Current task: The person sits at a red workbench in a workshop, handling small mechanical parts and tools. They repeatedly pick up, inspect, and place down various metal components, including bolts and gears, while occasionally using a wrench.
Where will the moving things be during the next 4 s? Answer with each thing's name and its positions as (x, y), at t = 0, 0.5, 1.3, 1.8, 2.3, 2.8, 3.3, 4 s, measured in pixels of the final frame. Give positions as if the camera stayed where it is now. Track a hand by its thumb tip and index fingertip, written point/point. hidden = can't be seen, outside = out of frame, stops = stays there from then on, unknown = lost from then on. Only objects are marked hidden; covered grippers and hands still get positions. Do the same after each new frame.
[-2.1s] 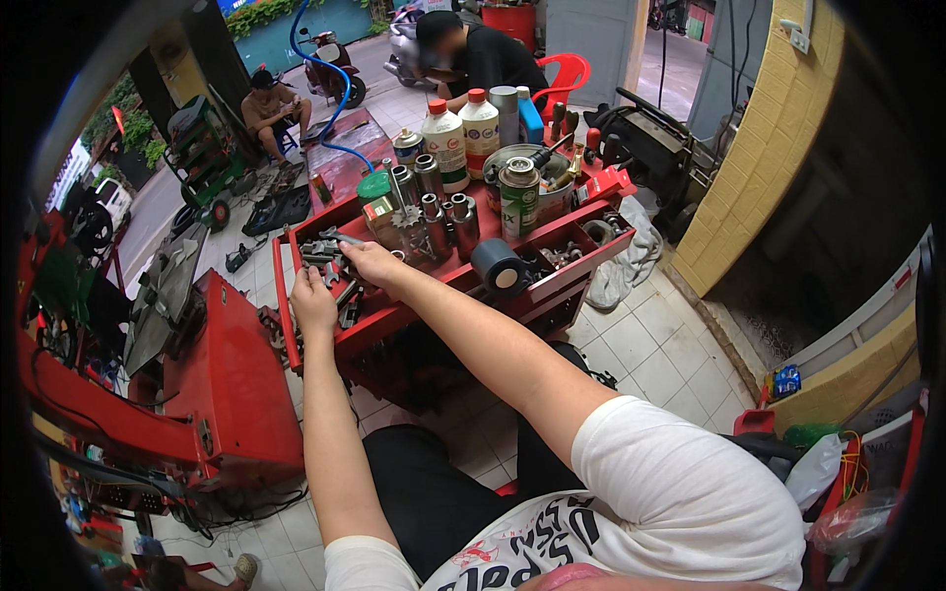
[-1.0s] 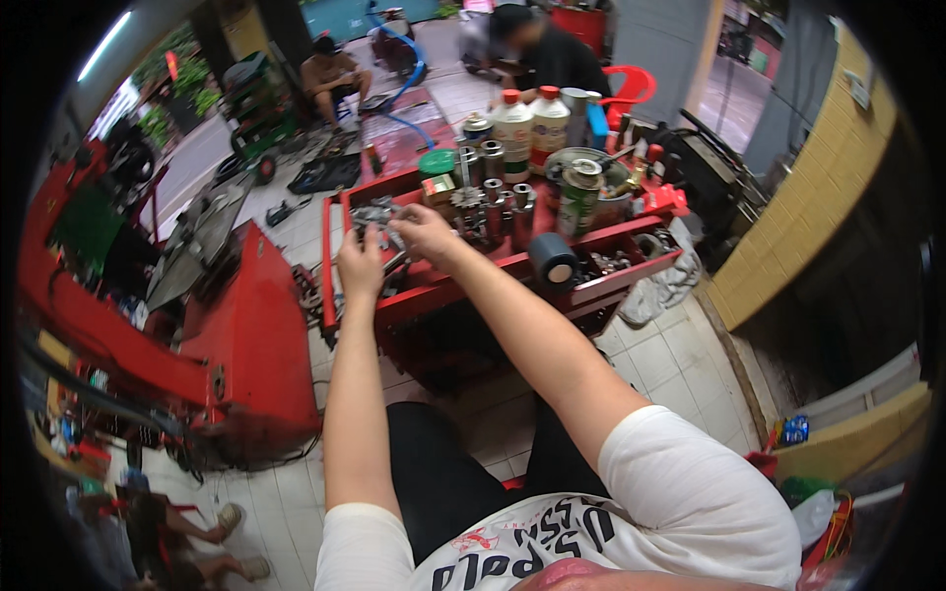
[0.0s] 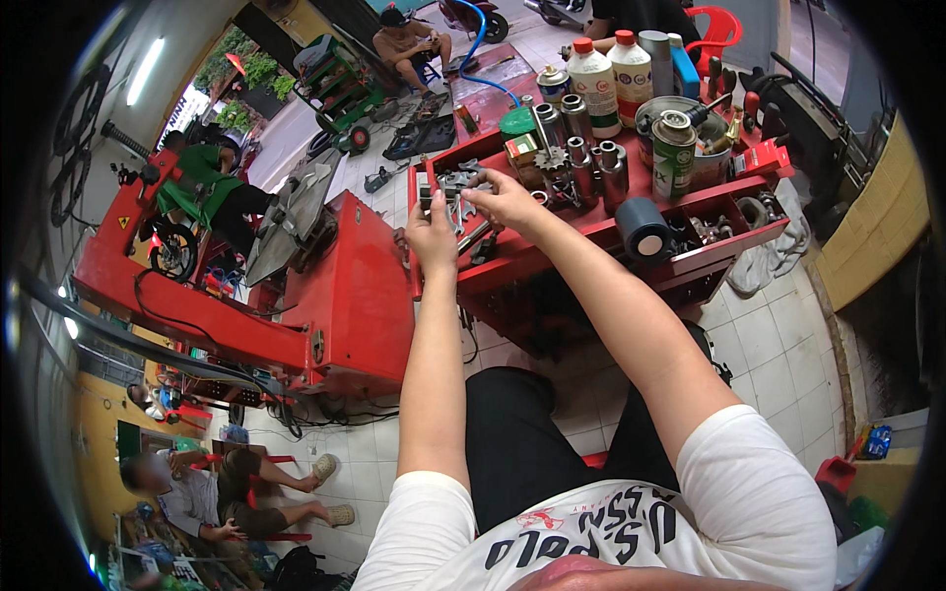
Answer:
dark metal geared shaft: (427, 198) (420, 199) (410, 205) (410, 202) (433, 195) (432, 195) (431, 195) (421, 196)
left hand: (436, 193)/(445, 204) (427, 198)/(438, 208) (402, 206)/(422, 217) (405, 204)/(423, 213) (441, 194)/(452, 202) (440, 193)/(452, 201) (438, 194)/(451, 203) (424, 199)/(435, 205)
right hand: (462, 195)/(467, 190) (461, 187)/(463, 199) (485, 178)/(487, 193) (481, 182)/(472, 179) (482, 180)/(474, 180) (480, 181)/(476, 182) stops

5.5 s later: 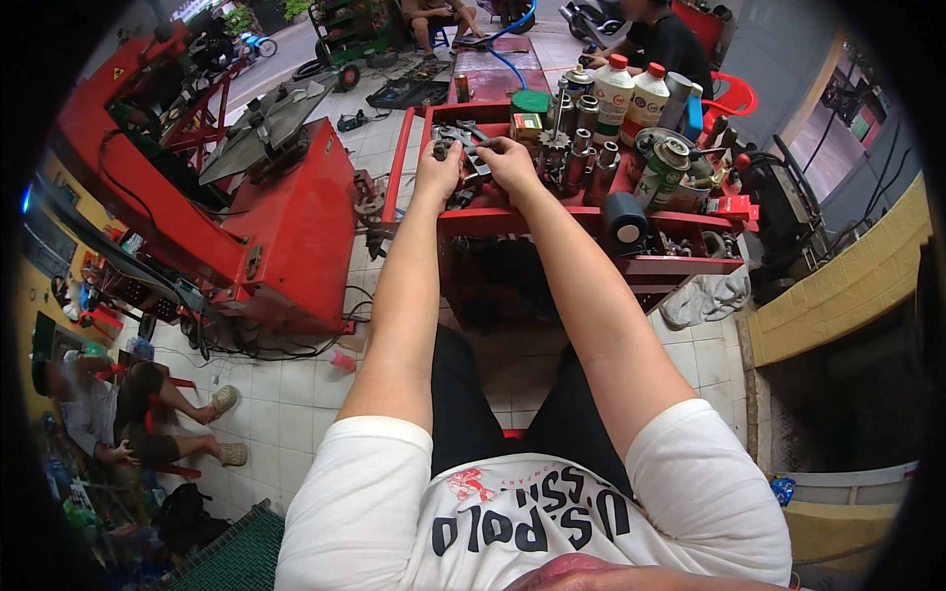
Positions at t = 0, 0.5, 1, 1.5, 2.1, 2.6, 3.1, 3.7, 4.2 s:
left hand: (459, 142)/(456, 150) (458, 144)/(450, 141) (464, 147)/(458, 148) (469, 161)/(461, 148) (469, 156)/(462, 149) (465, 152)/(458, 149) (466, 153)/(460, 149) (461, 148)/(458, 148) (455, 146)/(455, 150)

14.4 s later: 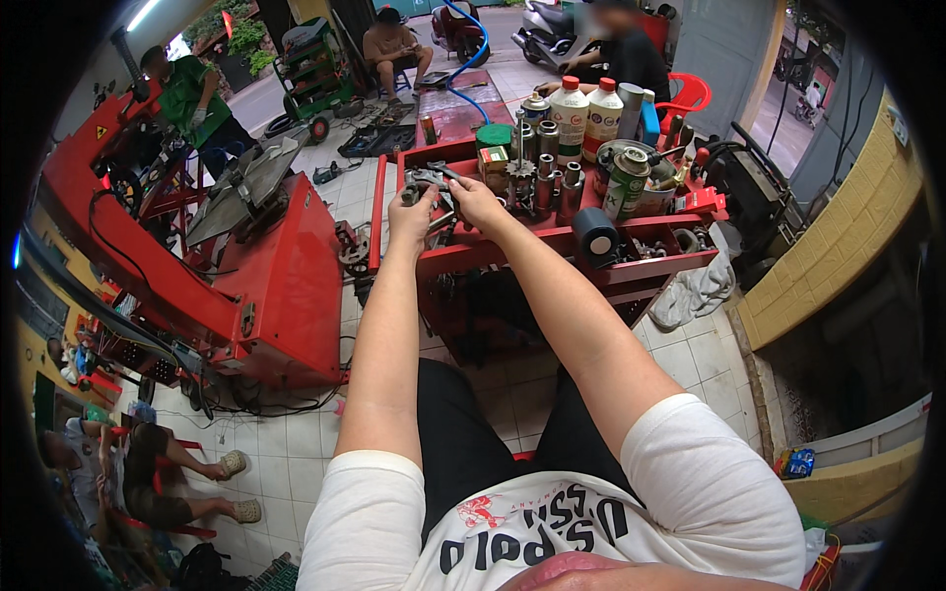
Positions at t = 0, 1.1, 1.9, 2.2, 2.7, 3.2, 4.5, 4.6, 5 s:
small dark metal part: hidden (451, 203) (453, 202) (451, 203) (449, 198) (448, 195) (451, 203) (452, 203) (466, 188)

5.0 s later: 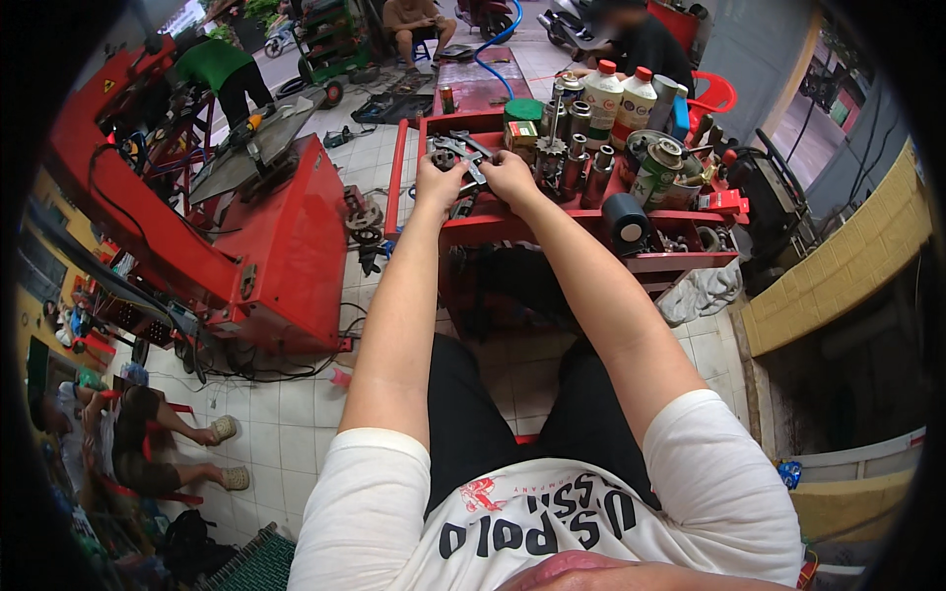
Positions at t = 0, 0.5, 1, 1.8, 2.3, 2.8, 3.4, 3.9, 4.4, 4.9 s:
small dark metal part: (492, 160) (494, 175) (495, 177) (494, 177) (494, 176) (493, 178) (493, 179) (491, 178) (492, 165) (490, 163)
right hand: (476, 165)/(486, 167) (484, 185)/(492, 178) (488, 189)/(495, 184) (487, 191)/(494, 183) (487, 188)/(495, 184) (487, 192)/(496, 187) (485, 192)/(495, 186) (484, 195)/(491, 184) (487, 171)/(495, 160) (486, 166)/(492, 156)

